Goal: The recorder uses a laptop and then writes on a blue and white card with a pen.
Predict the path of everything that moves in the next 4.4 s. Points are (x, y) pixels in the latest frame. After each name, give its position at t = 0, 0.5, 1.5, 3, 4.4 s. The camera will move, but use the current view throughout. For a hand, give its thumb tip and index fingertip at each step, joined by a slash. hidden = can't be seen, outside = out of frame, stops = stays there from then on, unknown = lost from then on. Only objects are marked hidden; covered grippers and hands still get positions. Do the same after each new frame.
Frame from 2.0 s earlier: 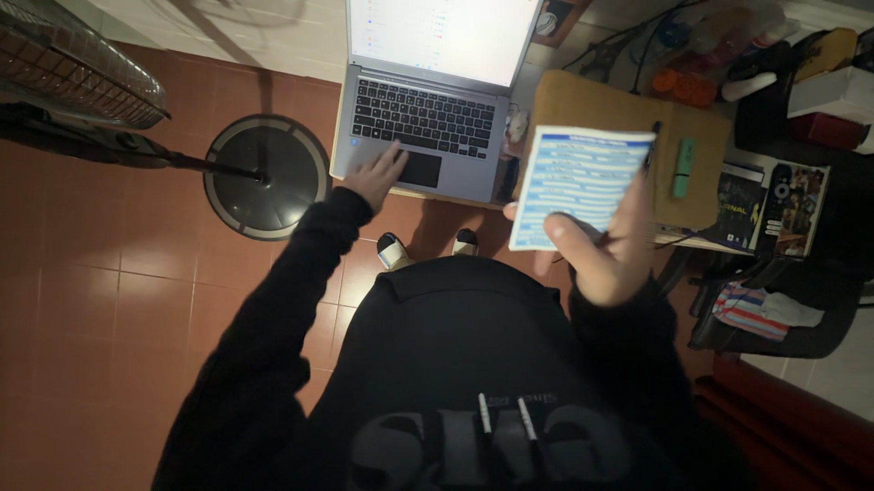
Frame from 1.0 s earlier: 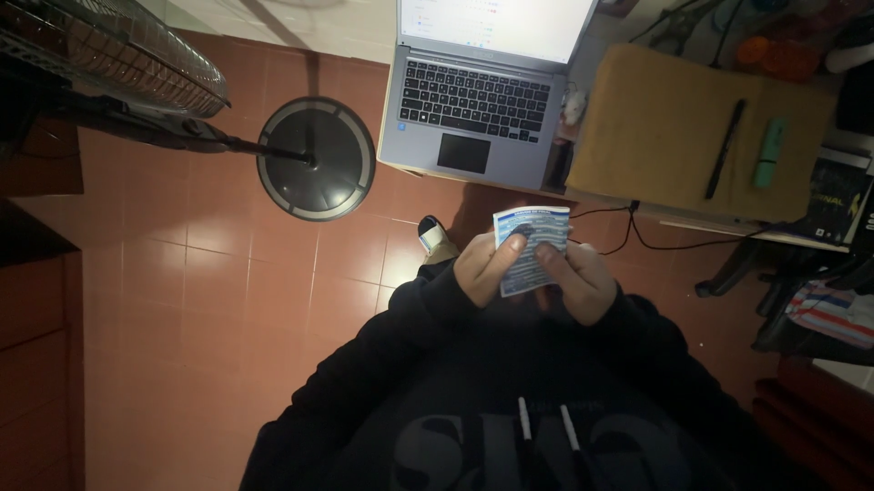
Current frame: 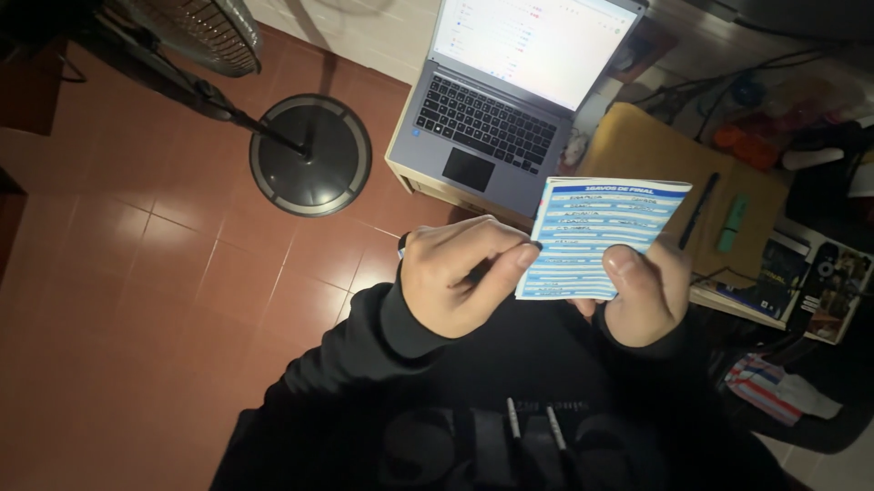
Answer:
blue and white card: (595, 237) (600, 236) (550, 209) (627, 160) (627, 160)
long black pen: (698, 211) (698, 211) (698, 211) (600, 210) (555, 384)
left hand: (530, 248)/(523, 250) (527, 252)/(527, 257) (521, 211)/(515, 225) (551, 254)/(550, 253) (499, 358)/(502, 338)
right hand: (619, 252)/(576, 246) (621, 252)/(585, 247) (660, 214)/(667, 209) (576, 217)/(559, 214) (568, 352)/(548, 337)

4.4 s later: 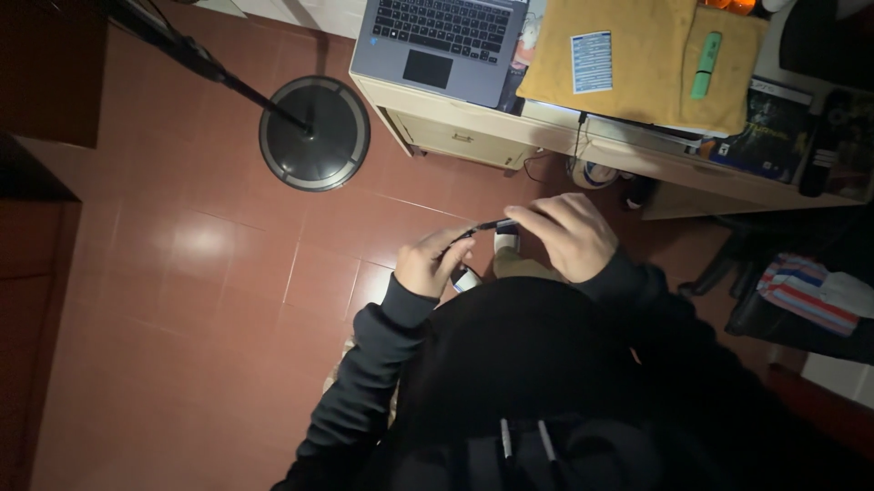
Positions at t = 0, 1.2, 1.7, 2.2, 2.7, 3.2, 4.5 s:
blue and white card: (591, 63) (591, 63) (591, 63) (591, 63) (591, 63) (591, 63) (576, 18)
long black pen: (500, 222) (501, 245) (504, 257) (442, 154) (619, 99) (694, 12) outside
left hand: (468, 241)/(471, 224) (468, 262)/(465, 253) (473, 273)/(476, 271) (429, 214)/(445, 209) (587, 164)/(596, 151) (614, 86)/(606, 69) (607, 91)/(590, 55)
right hand: (536, 227)/(510, 208) (524, 251)/(496, 230) (522, 259)/(497, 242) (616, 275)/(613, 273) (720, 134)/(712, 117) (656, 68)/(676, 24) (614, 19)/(611, 13)

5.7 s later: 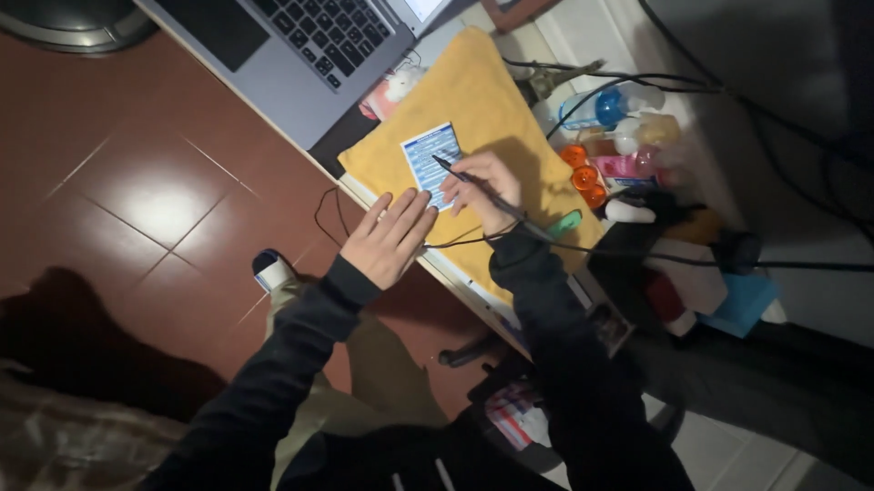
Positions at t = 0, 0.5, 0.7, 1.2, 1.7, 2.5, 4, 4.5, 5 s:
long black pen: (493, 198) (493, 223) (494, 235) (497, 243) stops
right hand: (467, 182)/(462, 170) (446, 192)/(452, 185) (443, 203)/(451, 193) (448, 205)/(454, 198) (446, 203)/(450, 198) stops

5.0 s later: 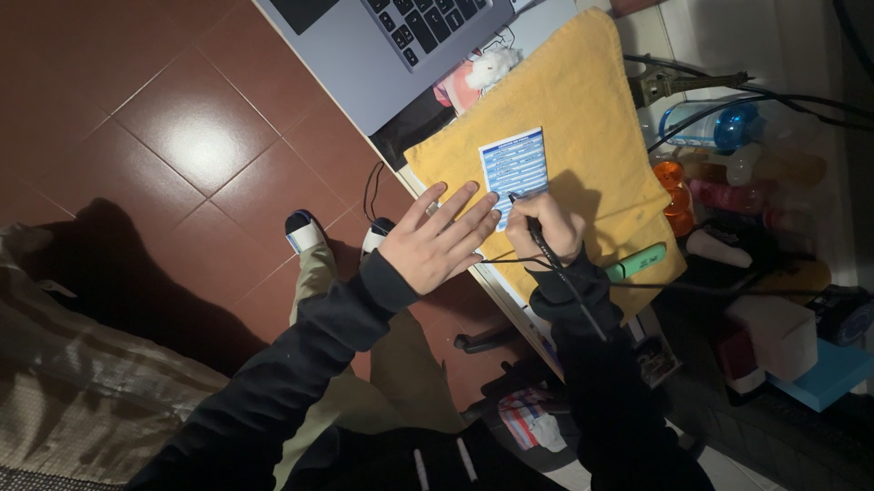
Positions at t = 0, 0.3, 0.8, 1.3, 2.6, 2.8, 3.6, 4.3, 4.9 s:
long black pen: (557, 267) (560, 266) (561, 266) (561, 267) (610, 269) (609, 262) (588, 243) (602, 242) (602, 239)
left hand: (478, 254)/(493, 209) (477, 252)/(494, 209) (478, 256)/(496, 209) (479, 254)/(495, 208) (480, 253)/(499, 208) (484, 254)/(501, 209) (479, 265)/(511, 218) (483, 268)/(512, 223) (476, 268)/(513, 228)
right hand: (515, 208)/(523, 209) (519, 207)/(525, 207) (518, 206)/(525, 206) (520, 206)/(527, 204) (557, 211)/(564, 202) (554, 204)/(567, 196) (537, 197)/(548, 190) (544, 211)/(546, 211) (542, 210)/(543, 208)

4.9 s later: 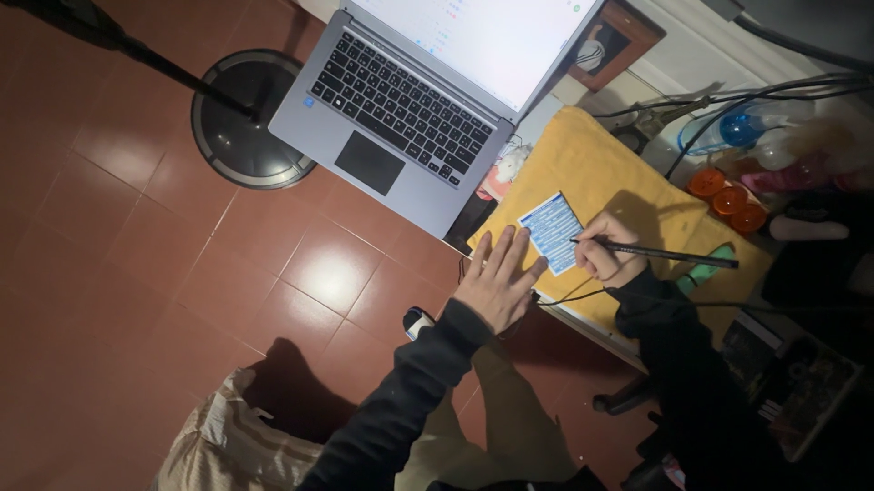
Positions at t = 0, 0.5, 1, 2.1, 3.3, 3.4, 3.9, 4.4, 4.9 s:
long black pen: (653, 252) (625, 252) (623, 266) (623, 270) (646, 270) (639, 269) (638, 269) (643, 273) (647, 271)
left hand: (530, 299)/(544, 257) (515, 296)/(536, 253) (517, 288)/(533, 255) (514, 283)/(530, 257) (515, 283)/(530, 258) (514, 285)/(530, 259) (516, 291)/(529, 258) (512, 288)/(528, 261) (510, 286)/(528, 261)
right hand: (584, 242)/(584, 240) (603, 215)/(590, 211) (580, 234)/(597, 230) (581, 237)/(603, 232) (599, 232)/(614, 227) (595, 232)/(609, 228) (591, 232)/(603, 228) (596, 233)/(606, 228) (598, 230)/(610, 226)

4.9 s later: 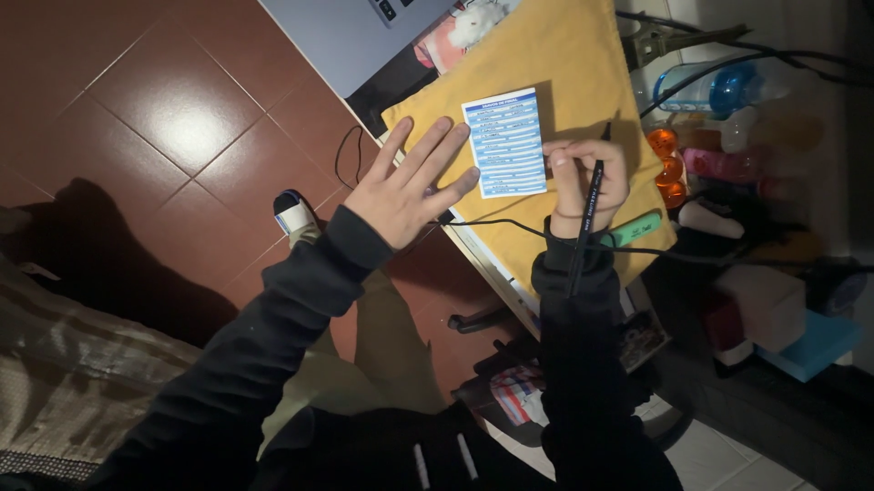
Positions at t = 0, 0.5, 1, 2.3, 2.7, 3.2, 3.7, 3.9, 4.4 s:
long black pen: (590, 211) (611, 211) (591, 249) (576, 253) stops
left hand: (436, 189)/(471, 165) (440, 191)/(471, 165) (451, 198)/(475, 163) (456, 232)/(509, 170) stops
right hand: (559, 151)/(572, 150) (610, 162)/(597, 146) (542, 189)/(558, 183) (527, 186)/(533, 181) stops

